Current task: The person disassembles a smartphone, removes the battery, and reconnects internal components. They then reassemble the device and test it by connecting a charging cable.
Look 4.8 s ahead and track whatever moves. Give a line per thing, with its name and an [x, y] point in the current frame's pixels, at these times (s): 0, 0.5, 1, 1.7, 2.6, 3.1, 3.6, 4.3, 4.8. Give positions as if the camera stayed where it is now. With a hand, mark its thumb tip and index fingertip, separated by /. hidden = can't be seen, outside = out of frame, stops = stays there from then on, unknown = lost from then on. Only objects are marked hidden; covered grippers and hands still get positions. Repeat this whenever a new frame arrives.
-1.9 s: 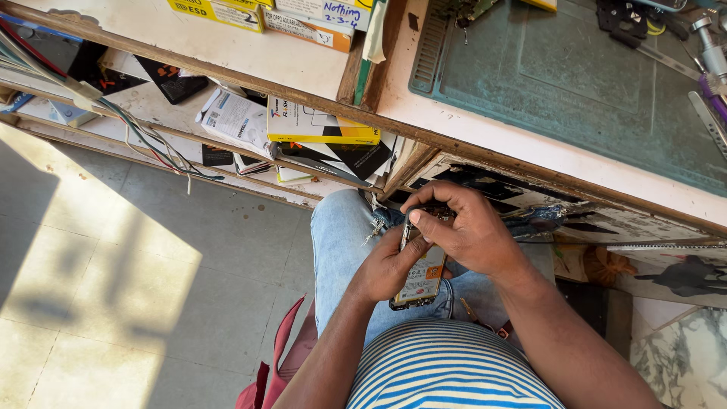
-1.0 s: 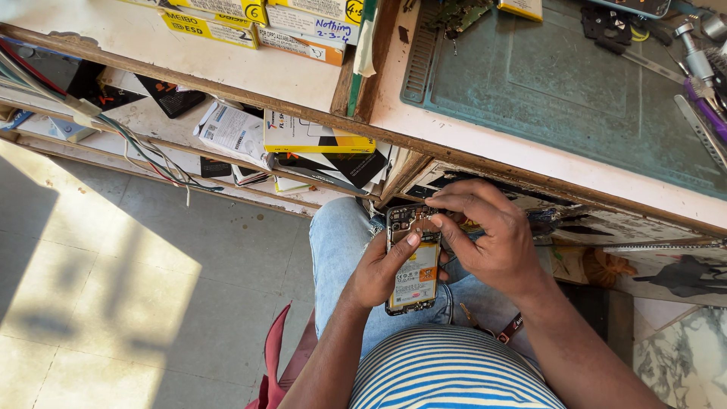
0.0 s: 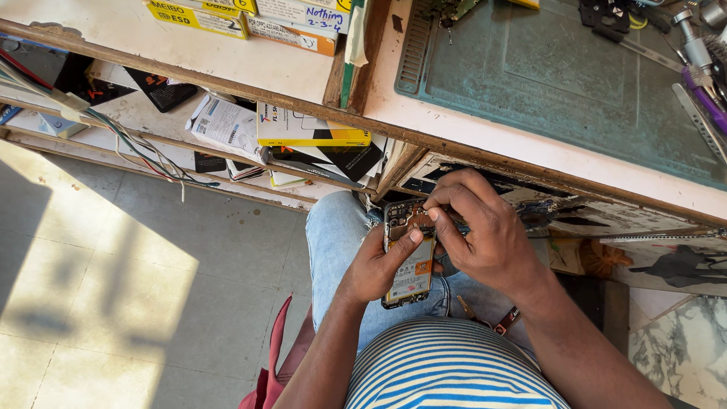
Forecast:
left hand: [419, 232]/[435, 221] [385, 223]/[430, 217] [372, 219]/[426, 218] [366, 224]/[429, 228] [378, 220]/[431, 221] [388, 223]/[438, 226] [381, 218]/[434, 223] [392, 225]/[435, 226] [371, 216]/[433, 226]
right hand: [430, 210]/[432, 204] [433, 209]/[431, 197] [421, 235]/[428, 222] [421, 237]/[427, 223] [429, 215]/[430, 197] [440, 208]/[443, 203] [438, 215]/[438, 193] [441, 215]/[450, 208] [427, 239]/[437, 223]

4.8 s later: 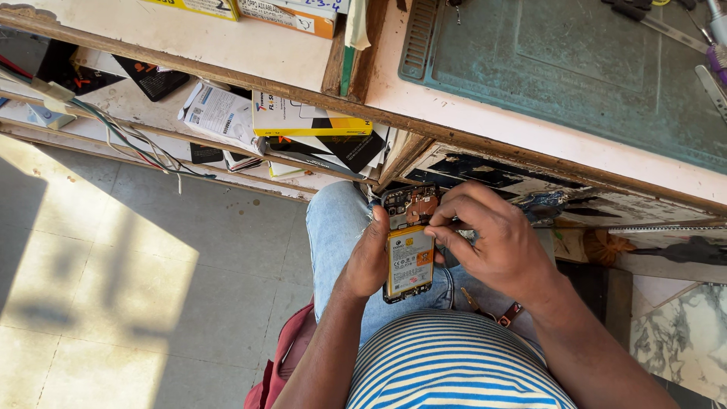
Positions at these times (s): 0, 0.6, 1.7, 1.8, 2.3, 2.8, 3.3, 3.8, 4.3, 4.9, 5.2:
opened black smartphone: [410, 243] [409, 245] [406, 242] [406, 243] [410, 242] [406, 244] [407, 242] [402, 239] [384, 226] [379, 224] [379, 222]
yellow-edged phone battery: [410, 259] [411, 260] [409, 257] [409, 259] [413, 259] [410, 262] [410, 258] [405, 255] [394, 238] [386, 237] [397, 229]
left hand: [372, 211]/[436, 220] [381, 213]/[432, 223] [370, 212]/[428, 215] [370, 212]/[429, 214] [374, 209]/[421, 218] [375, 211]/[416, 207] [364, 210]/[425, 210] [357, 207]/[408, 200] [331, 210]/[389, 184] [328, 200]/[391, 183] [328, 195]/[378, 175]
right hand: [430, 234]/[440, 218] [426, 229]/[432, 215] [421, 227]/[420, 218] [421, 229]/[420, 218] [413, 232]/[421, 218] [413, 233]/[410, 224] [420, 232]/[426, 206] [423, 244]/[428, 214] [408, 268]/[427, 223] [398, 276]/[391, 258] [412, 270]/[406, 257]

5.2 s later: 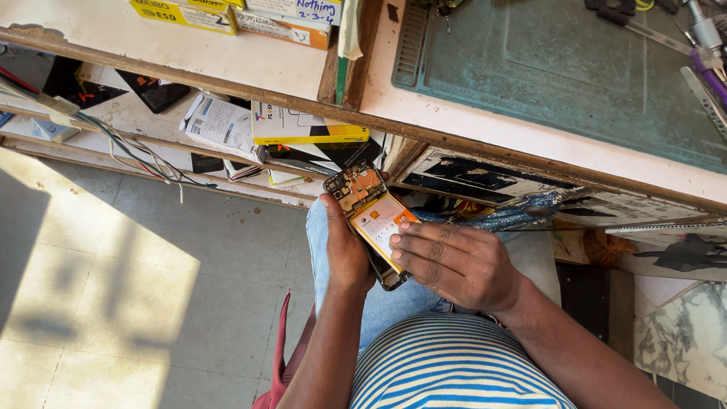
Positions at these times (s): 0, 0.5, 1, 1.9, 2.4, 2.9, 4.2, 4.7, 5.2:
opened black smartphone: [373, 225] [373, 227] [396, 244] [408, 253] [408, 256] [410, 256] [411, 263] [409, 249] [409, 250]
yellow-edged phone battery: [389, 231] [618, 77] [584, 84] stops
left hand: [321, 199]/[371, 178] [317, 200]/[381, 179] [347, 203]/[421, 199] [374, 215]/[431, 218] [382, 216]/[435, 228] [384, 220]/[436, 237] [414, 230]/[437, 239] [399, 216]/[416, 224] [399, 217]/[415, 220]
right hand: [405, 271]/[399, 258] [666, 109]/[677, 90] [488, 196]/[494, 181] [430, 210]/[434, 199] [436, 208]/[438, 200] [436, 210]/[440, 203] [408, 214]/[402, 206] [450, 203]/[431, 188] [444, 215]/[433, 203]

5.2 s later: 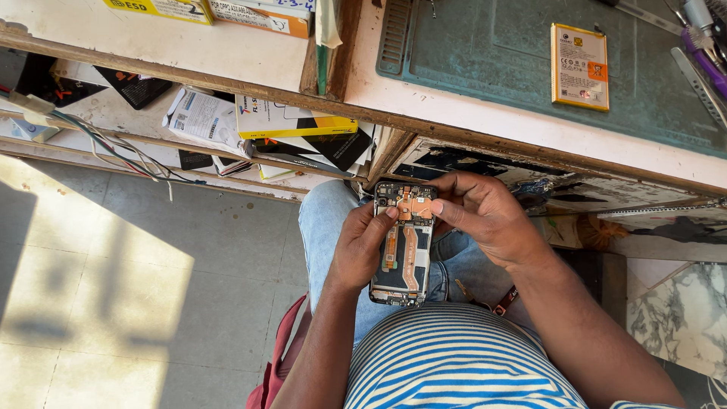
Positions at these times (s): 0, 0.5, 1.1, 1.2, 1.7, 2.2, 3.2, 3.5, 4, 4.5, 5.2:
opened black smartphone: [403, 243] [405, 243] [411, 235] [410, 234] [409, 233] [409, 232] [412, 222] [407, 226] stops
right hand: [437, 207]/[426, 194] [428, 208]/[423, 194] [435, 201]/[428, 179] [435, 202]/[429, 179] [432, 206]/[426, 182] [429, 205]/[425, 181] [422, 219]/[420, 190] [418, 223]/[415, 200] stops

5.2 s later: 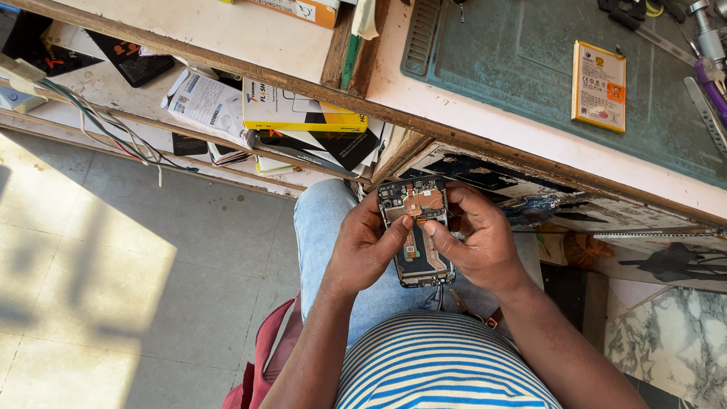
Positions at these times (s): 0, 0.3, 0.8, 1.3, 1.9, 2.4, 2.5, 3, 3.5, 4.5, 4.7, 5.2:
opened black smartphone: [417, 231] [419, 232] [421, 228] [413, 226] [417, 222] [411, 220] [405, 216] [412, 215] [410, 214] [413, 225] stops
small thin metal pry tool: hidden hidden hidden hidden hidden hidden hidden outside [420, 66] [432, 211] stops
left hand: [409, 220]/[412, 204] [415, 226]/[414, 205] [414, 222]/[413, 201] [408, 220]/[404, 199] [413, 212]/[412, 194] [406, 213]/[401, 194] [401, 210]/[396, 194] [407, 209]/[406, 191] [404, 209]/[404, 188] [411, 221]/[410, 200] [410, 219]/[409, 196] [411, 220]/[405, 203]
right hand: [429, 228]/[425, 204] [432, 231]/[424, 207] [438, 227]/[441, 190] outside [550, 182]/[549, 172] [581, 129]/[581, 122] [640, 110]/[639, 101] outside [463, 31]/[469, 14] [439, 219]/[440, 209] stops

